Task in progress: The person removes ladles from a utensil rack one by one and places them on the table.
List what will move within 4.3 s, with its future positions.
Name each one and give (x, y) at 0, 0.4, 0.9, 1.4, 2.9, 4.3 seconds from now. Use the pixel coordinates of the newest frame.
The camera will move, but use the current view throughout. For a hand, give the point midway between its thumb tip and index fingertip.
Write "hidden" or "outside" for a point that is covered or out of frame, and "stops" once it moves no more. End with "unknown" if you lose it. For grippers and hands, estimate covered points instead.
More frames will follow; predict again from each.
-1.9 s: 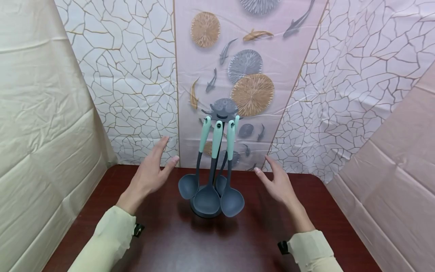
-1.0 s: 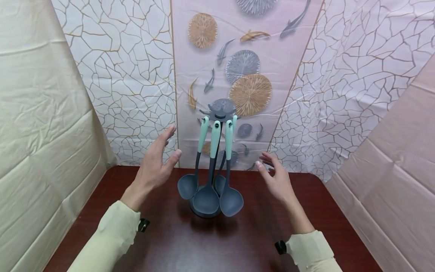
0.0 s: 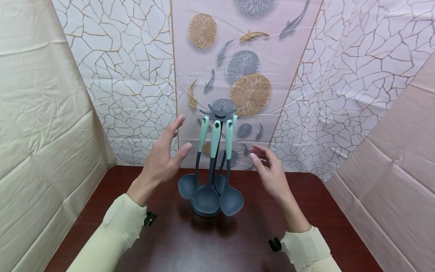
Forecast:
gray ladle with mint handle: (224, 157) (224, 157) (224, 157) (224, 157) (224, 157) (235, 158)
left hand: (193, 130) (200, 122) (216, 115) (217, 113) (228, 133) (228, 139)
right hand: (256, 150) (252, 145) (246, 138) (243, 136) (236, 134) (238, 133)

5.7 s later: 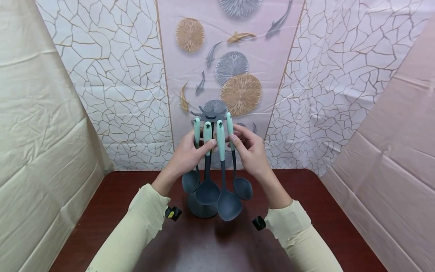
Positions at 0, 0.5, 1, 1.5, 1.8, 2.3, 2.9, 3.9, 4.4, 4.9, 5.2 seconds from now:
gray ladle with mint handle: (234, 155) (234, 155) (235, 155) (237, 156) (237, 156) (238, 157) (243, 161) (258, 169) (271, 177) (283, 185) (293, 189)
right hand: (234, 131) (234, 131) (236, 131) (237, 131) (237, 132) (238, 133) (242, 135) (257, 143) (269, 147) (280, 155) (289, 160)

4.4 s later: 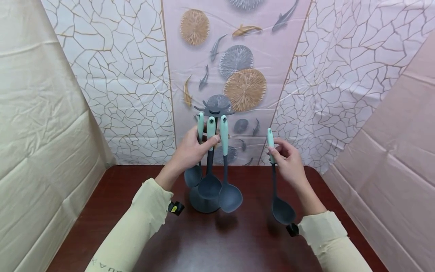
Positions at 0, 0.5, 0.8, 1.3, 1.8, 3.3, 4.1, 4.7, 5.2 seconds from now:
gray ladle with mint handle: (274, 174) (285, 182) (295, 187) (308, 193) (317, 197) (323, 209) (322, 212) stops
right hand: (273, 144) (283, 152) (293, 157) (304, 165) (311, 169) (312, 183) (313, 188) stops

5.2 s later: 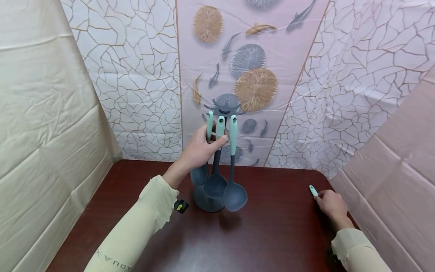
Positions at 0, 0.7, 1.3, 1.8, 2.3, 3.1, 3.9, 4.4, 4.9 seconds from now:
right hand: (321, 195) (321, 195) (308, 168) (297, 151) (293, 147) (279, 144) (267, 138) (260, 137) (255, 137)

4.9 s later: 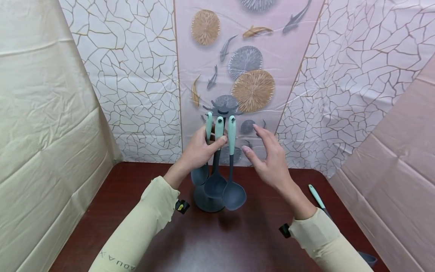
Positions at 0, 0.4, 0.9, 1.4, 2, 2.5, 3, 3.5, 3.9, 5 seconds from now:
right hand: (253, 137) (249, 135) (242, 140) (234, 149) (231, 154) (232, 155) (234, 157) stops

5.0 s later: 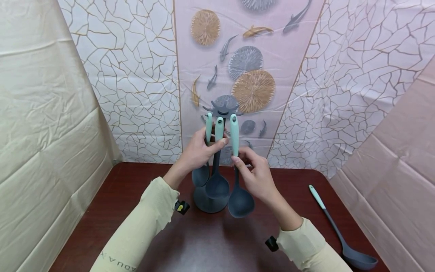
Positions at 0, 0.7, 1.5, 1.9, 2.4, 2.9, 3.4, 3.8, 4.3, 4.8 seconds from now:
gray ladle with mint handle: (237, 165) (238, 164) (242, 164) (247, 164) (252, 165) (261, 167) (266, 171) (271, 171) (281, 172) (288, 173)
right hand: (236, 157) (237, 157) (242, 156) (247, 156) (253, 157) (261, 158) (267, 161) (273, 160) (281, 160) (288, 160)

